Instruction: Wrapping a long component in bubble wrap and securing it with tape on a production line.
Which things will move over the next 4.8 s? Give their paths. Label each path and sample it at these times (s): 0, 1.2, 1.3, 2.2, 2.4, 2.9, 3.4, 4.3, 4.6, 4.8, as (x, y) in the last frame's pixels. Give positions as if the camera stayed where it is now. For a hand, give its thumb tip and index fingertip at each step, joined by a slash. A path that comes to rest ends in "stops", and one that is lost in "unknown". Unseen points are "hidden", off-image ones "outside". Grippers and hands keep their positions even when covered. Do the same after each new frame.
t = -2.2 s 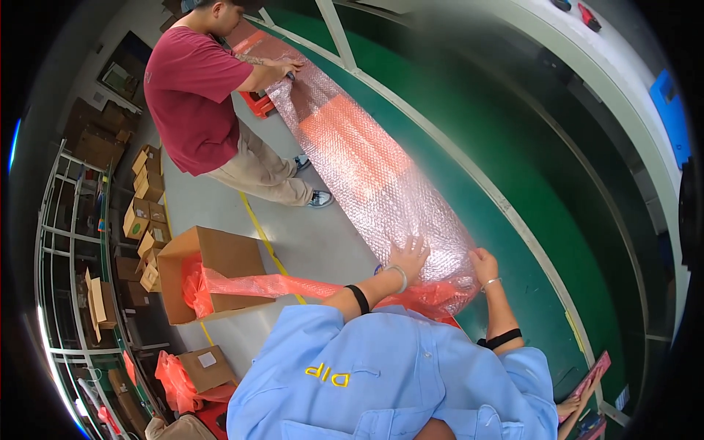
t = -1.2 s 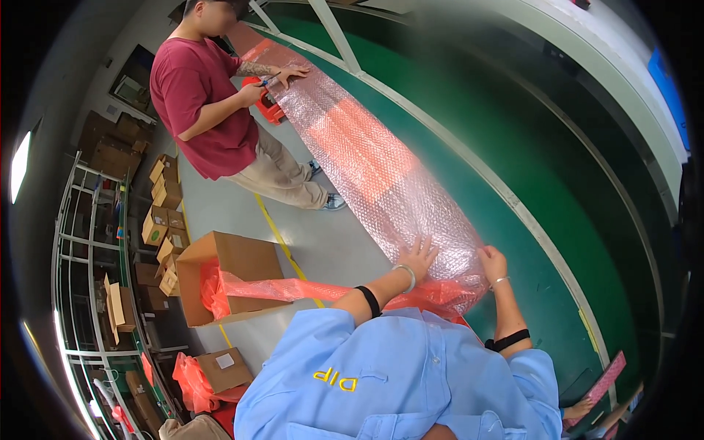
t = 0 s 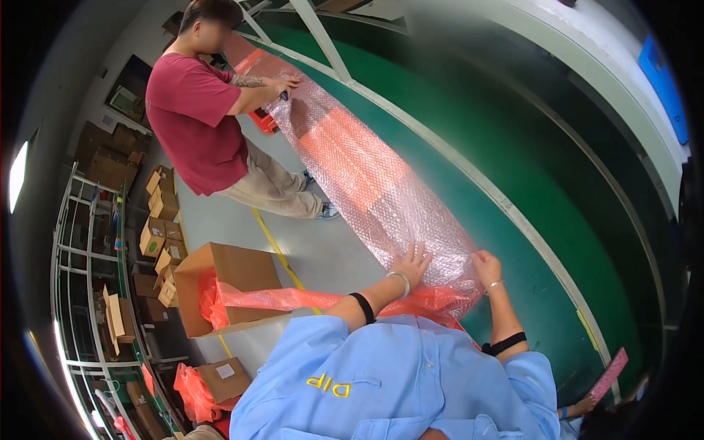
long pink bubble wrap sheet: (400, 209) (400, 209) (400, 209) (400, 208) (401, 209) (401, 209) (404, 212) (405, 215) (407, 218) (411, 220)
left hand: (416, 278)/(430, 253) (419, 276)/(430, 254) (418, 276)/(430, 253) (416, 278)/(429, 252) (417, 278)/(429, 252) (421, 276)/(432, 256) (425, 287)/(440, 274) (424, 287)/(439, 273) (425, 283)/(439, 271) (431, 280)/(440, 266)

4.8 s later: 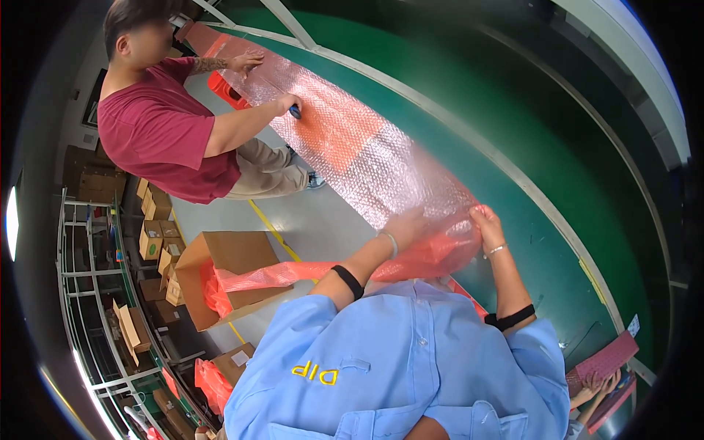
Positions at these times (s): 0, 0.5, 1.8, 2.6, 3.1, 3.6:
long pink bubble wrap sheet: (391, 174) (400, 178) (369, 156) (369, 151) (378, 165) (375, 166)
left hand: (420, 235)/(428, 218) (427, 238)/(434, 212) (399, 207)/(398, 190) (394, 191)/(392, 182) (417, 240)/(415, 233) (411, 231)/(408, 232)
right hand: (471, 209)/(470, 210) (477, 217)/(475, 217) (448, 194)/(443, 195) (428, 198)/(423, 199) (461, 186)/(457, 190) (453, 187)/(455, 192)

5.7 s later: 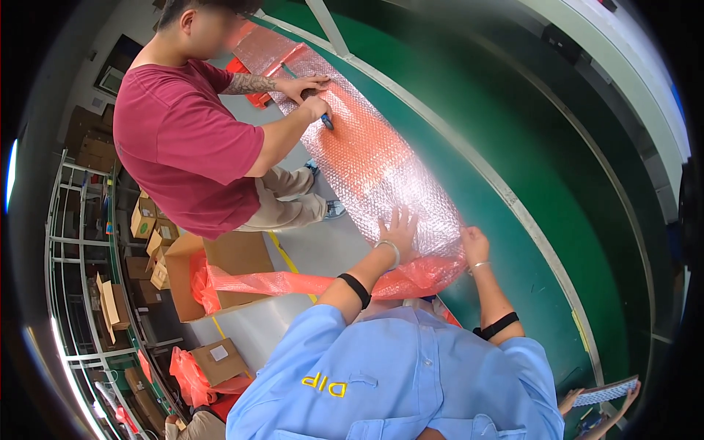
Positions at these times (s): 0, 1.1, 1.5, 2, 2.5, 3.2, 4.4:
long pink bubble wrap sheet: (399, 189) (404, 199) (404, 205) (409, 212) stops
right hand: (462, 228)/(463, 234) (461, 229)/(461, 234) (458, 235)/(461, 234) (457, 256)/(456, 250) (462, 243)/(457, 240) (457, 239)/(450, 238) (452, 242)/(449, 241)

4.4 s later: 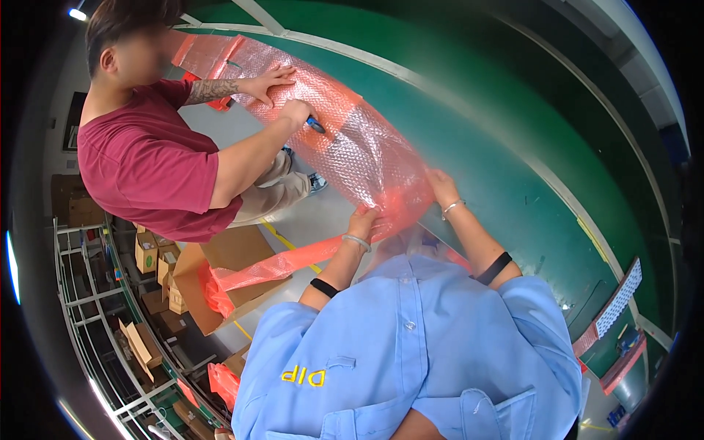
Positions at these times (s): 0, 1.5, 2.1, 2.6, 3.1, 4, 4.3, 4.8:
long pink bubble wrap sheet: (368, 154) (343, 147) (356, 156) (351, 160) (357, 156) (360, 162) (362, 155) (369, 146)
left hand: (378, 208)/(378, 203) (320, 186)/(323, 177) (348, 198)/(350, 194) (339, 204)/(341, 201) (360, 206)/(361, 204) (384, 222)/(384, 221) (410, 225)/(413, 222) (433, 238)/(435, 238)
right hand: (427, 172)/(424, 172) (383, 165)/(386, 166) (402, 170)/(403, 169) (411, 179)/(406, 179) (414, 167)/(413, 166) (418, 182)/(414, 181) (422, 171)/(418, 171) (424, 166)/(426, 158)

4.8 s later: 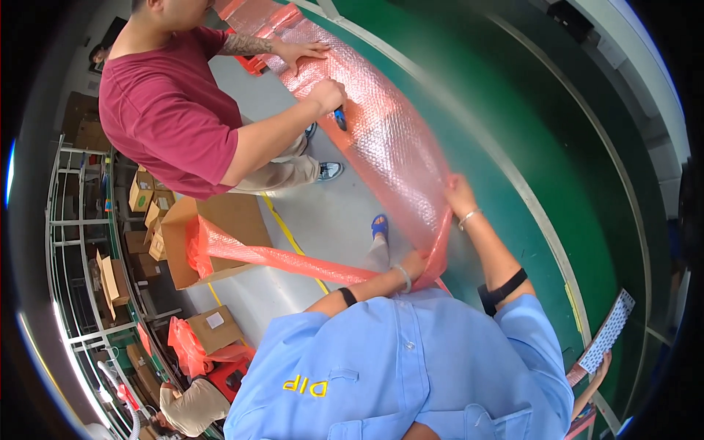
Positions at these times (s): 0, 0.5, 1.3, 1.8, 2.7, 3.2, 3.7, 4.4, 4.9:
long pink bubble wrap sheet: (398, 154) (411, 153) (412, 141) (410, 133) (421, 148) (415, 147) (413, 143) (390, 117) (375, 112)
left hand: (434, 259)/(435, 258) (460, 243)/(460, 241) (421, 192)/(421, 172) unknown
right hand: (445, 188)/(449, 181) (477, 187)/(473, 188) (482, 174)/(486, 170) (483, 175)/(487, 169) (481, 169)/(486, 163) (484, 178)/(490, 173) (492, 174)/(496, 172) (472, 124)/(481, 114) (412, 91)/(418, 90)

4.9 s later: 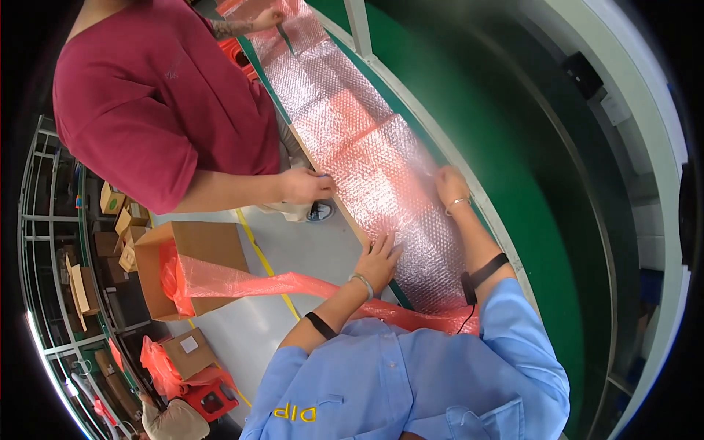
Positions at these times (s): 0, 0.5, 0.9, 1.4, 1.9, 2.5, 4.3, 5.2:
long pink bubble wrap sheet: (391, 198) (396, 204) (391, 201) (387, 190) (387, 182) (381, 188) (368, 196) (396, 214)
left hand: (394, 267)/(401, 246) (385, 198)/(386, 177) (381, 204)/(375, 180) (381, 205)/(375, 182) (358, 189)/(344, 171) (313, 154)/(319, 157) (317, 193)/(323, 188) (323, 203)/(331, 198)
right hand: (435, 176)/(441, 173) (437, 181)/(442, 180) (436, 181)/(441, 181) (436, 181)/(440, 180) (440, 181)/(443, 180) (438, 183)/(437, 183) (383, 151)/(383, 156) (429, 151)/(436, 141)

